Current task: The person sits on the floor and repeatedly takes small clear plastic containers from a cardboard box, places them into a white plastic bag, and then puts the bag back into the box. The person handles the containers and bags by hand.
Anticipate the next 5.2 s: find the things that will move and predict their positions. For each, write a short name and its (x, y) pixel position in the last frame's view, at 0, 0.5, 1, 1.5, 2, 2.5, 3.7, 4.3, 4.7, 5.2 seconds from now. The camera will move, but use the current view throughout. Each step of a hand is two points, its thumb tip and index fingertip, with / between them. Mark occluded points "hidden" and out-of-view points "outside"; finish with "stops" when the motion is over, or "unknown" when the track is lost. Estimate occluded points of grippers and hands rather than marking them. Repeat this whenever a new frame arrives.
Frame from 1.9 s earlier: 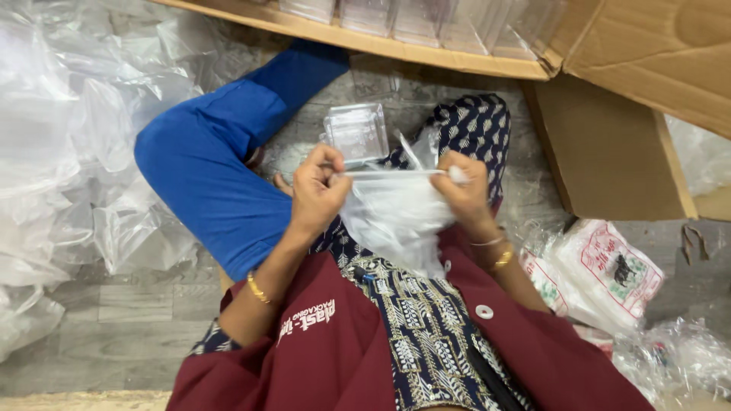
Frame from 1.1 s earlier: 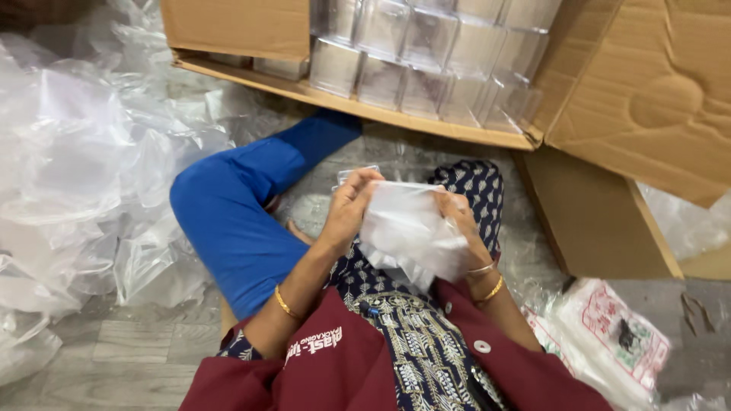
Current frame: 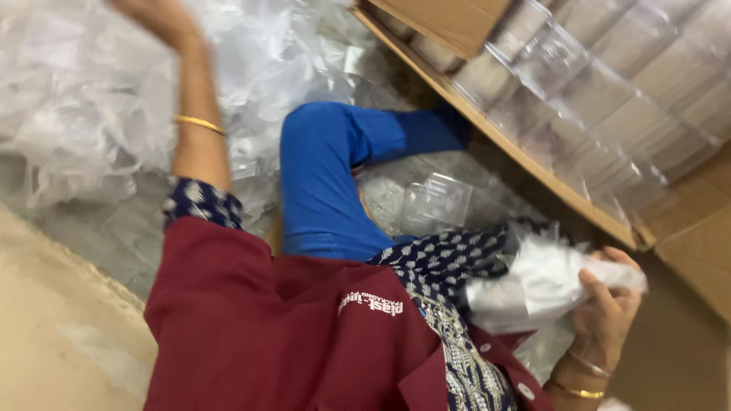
bundle of white plastic bags: (537, 288) (504, 300) (510, 270) (508, 254) (519, 238) (501, 244) (584, 314) (522, 292) stops
clear plastic container: hidden hidden hidden (434, 151) (456, 214) (482, 212) (449, 181) (456, 221) stops
left hand: outside (328, 66)/(331, 49) (430, 179)/(447, 178) (402, 172)/(405, 165) (425, 241)/(431, 223) (441, 211)/(448, 193) (430, 224)/(441, 168) (419, 246)/(444, 209) (416, 240)/(446, 210) (413, 239)/(457, 211)
right hand: (587, 275)/(607, 255) (527, 255)/(530, 259) (501, 204)/(501, 204) (485, 202)/(504, 181) (483, 195)/(500, 166) (467, 194)/(488, 179) (581, 327)/(583, 327) (426, 250)/(458, 192) stops

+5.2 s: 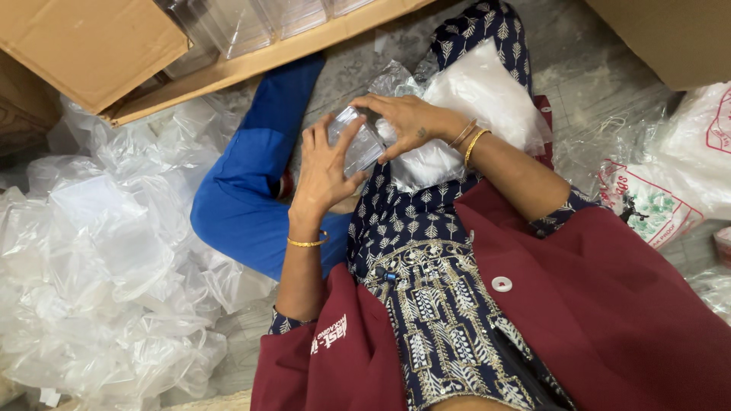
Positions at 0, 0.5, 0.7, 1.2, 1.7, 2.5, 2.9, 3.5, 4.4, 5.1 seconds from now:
bundle of white plastic bags: (477, 108) (477, 108) (477, 108) (451, 152) (451, 141) (448, 142) (468, 156) (496, 120) (478, 146) (514, 82)
clear plastic container: (356, 140) (361, 134) (363, 127) (319, 152) (319, 152) (319, 152) (319, 152) (354, 126) (410, 181) hidden
thin translucent plastic bag: hidden hidden hidden hidden (413, 129) (414, 142) (413, 166) (409, 139) (430, 156) hidden
left hand: (364, 175)/(361, 121) (377, 158)/(373, 119) (379, 150)/(370, 111) (416, 105)/(410, 93) (388, 95)/(385, 95) (383, 123)/(385, 125) (362, 163)/(347, 142) (348, 136)/(347, 135) (377, 155)/(394, 124) (10, 272)/(7, 260)
right hand: (384, 165)/(352, 101) (380, 159)/(354, 97) (383, 155)/(359, 91) (407, 83)/(415, 79) (412, 90)/(414, 89) (404, 93)/(407, 107) (465, 105)/(469, 106) (394, 117)/(394, 101) (420, 75)/(409, 89) (535, 10)/(532, 7)

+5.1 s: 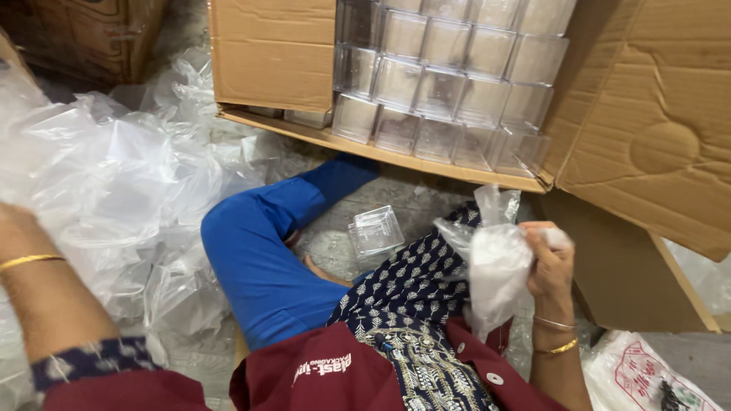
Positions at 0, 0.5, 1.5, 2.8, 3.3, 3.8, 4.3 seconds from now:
bundle of white plastic bags: (498, 268) (493, 278) (476, 283) (483, 276) (474, 286) (451, 291) (450, 292)
clear plastic container: hidden hidden (389, 83) (375, 233) stops
clear plastic container: hidden hidden hidden (429, 92) (413, 171) (381, 221) (380, 214)
right hand: (528, 232)/(527, 229) (530, 225)/(522, 232) (486, 248)/(487, 248) (485, 243)/(487, 245) (460, 251)/(457, 246) (387, 268)/(403, 235) (408, 249)/(408, 241)

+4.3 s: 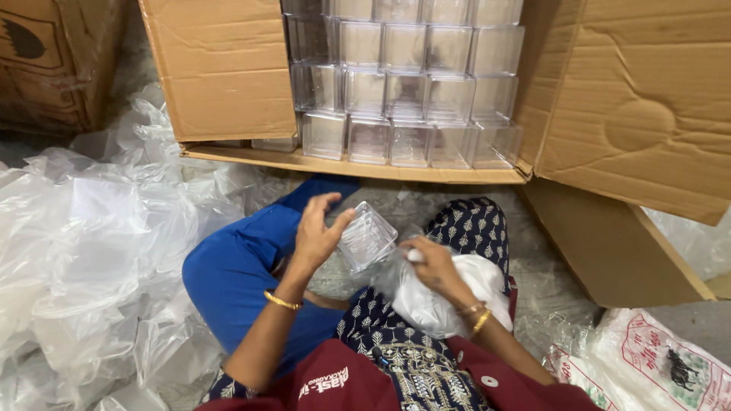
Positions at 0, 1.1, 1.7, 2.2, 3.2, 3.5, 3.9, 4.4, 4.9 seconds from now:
bundle of white plastic bags: (448, 295) (452, 295) (460, 289) (463, 295) (453, 303) (446, 304) (444, 292) (441, 273) (461, 280)
clear plastic container: (365, 233) (365, 233) (365, 233) (365, 233) (365, 233) (365, 233) (365, 233) (371, 236) (391, 246)
thin translucent plastic bag: hidden hidden (448, 263) (456, 282) (439, 290) (424, 295) (408, 291) (406, 261) (424, 275)
left hand: (350, 212)/(337, 196) (456, 259)/(448, 242) (449, 261)/(442, 246) (428, 276)/(428, 274) (407, 268)/(408, 278) (396, 266)/(394, 258) (366, 260)/(359, 253) (348, 245)/(346, 243) (356, 253)/(357, 256)
right hand: (400, 257)/(398, 249) (470, 236)/(465, 255) (495, 234)/(479, 251) (503, 240)/(485, 259) (468, 247)/(451, 261) (465, 249)/(454, 264) (439, 256)/(446, 258) (402, 233)/(405, 227) (427, 237)/(428, 223)

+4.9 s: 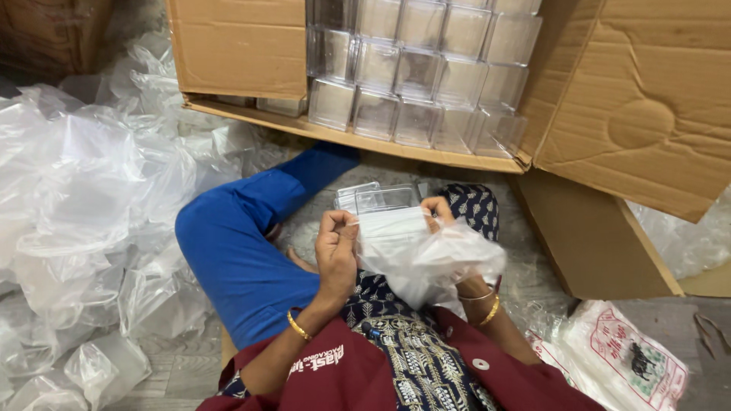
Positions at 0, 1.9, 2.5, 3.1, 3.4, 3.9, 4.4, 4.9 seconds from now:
bundle of white plastic bags: (451, 260) (458, 261) (437, 271) (426, 283) (425, 291) (457, 275) (440, 296) (456, 249)
clear plastic container: (356, 196) (356, 196) (356, 196) (356, 196) (356, 196) (371, 225) (405, 292) hidden
thin translucent plastic bag: hidden hidden (436, 259) (405, 269) (394, 281) (390, 265) (418, 301) (123, 173)
right hand: (424, 215)/(425, 203) (482, 207)/(483, 214) (434, 217)/(437, 224) (442, 224)/(442, 241) (428, 254)/(434, 257) (395, 223)/(399, 214) (436, 226)/(438, 244) (476, 220)/(481, 203)

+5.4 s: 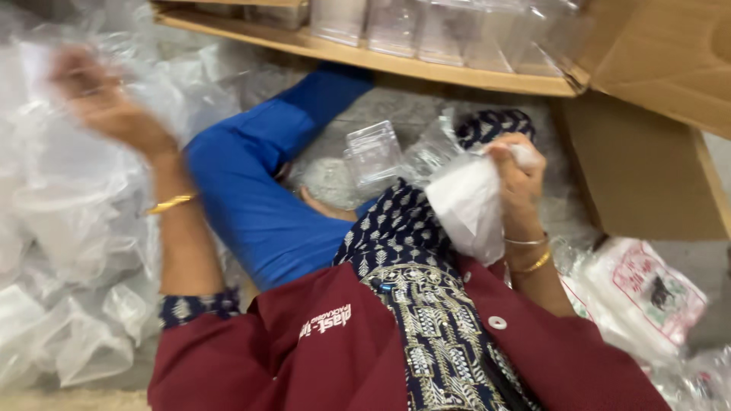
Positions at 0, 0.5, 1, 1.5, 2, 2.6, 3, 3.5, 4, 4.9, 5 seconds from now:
bundle of white plastic bags: (471, 203) (486, 209) (485, 212) (462, 220) (456, 232) (483, 198) (467, 213) (478, 173) (477, 194) (480, 207) (467, 205)
clear plastic container: hidden (384, 22) (397, 62) (375, 141) (375, 141) (401, 170) (408, 244) hidden hidden hidden hidden
thin translucent plastic bag: hidden hidden hidden (452, 200) (429, 233) (415, 198) (409, 229) (148, 112) hidden hidden hidden
clear plastic container: hidden hidden hidden hidden hidden hidden hidden hidden hidden (390, 117) (385, 145)
left hand: (97, 65)/(85, 57) (387, 30)/outside (396, 53)/(383, 44) (446, 186)/(438, 160) (378, 201)/(381, 198) (365, 174)/(365, 175) (400, 168)/(411, 155) (85, 107)/(90, 98) (25, 79)/(13, 73) (384, 156)/(382, 96) (388, 177)/(390, 119)
right hand: (494, 144)/(494, 149) (518, 154)/(509, 170) (523, 155)/(511, 173) (480, 155)/(474, 172) (481, 183)/(493, 195) (423, 145)/(414, 149) (456, 159)/(453, 182) (505, 144)/(517, 112) (500, 134)/(504, 141) (510, 149)/(508, 153) (500, 146)/(494, 156)

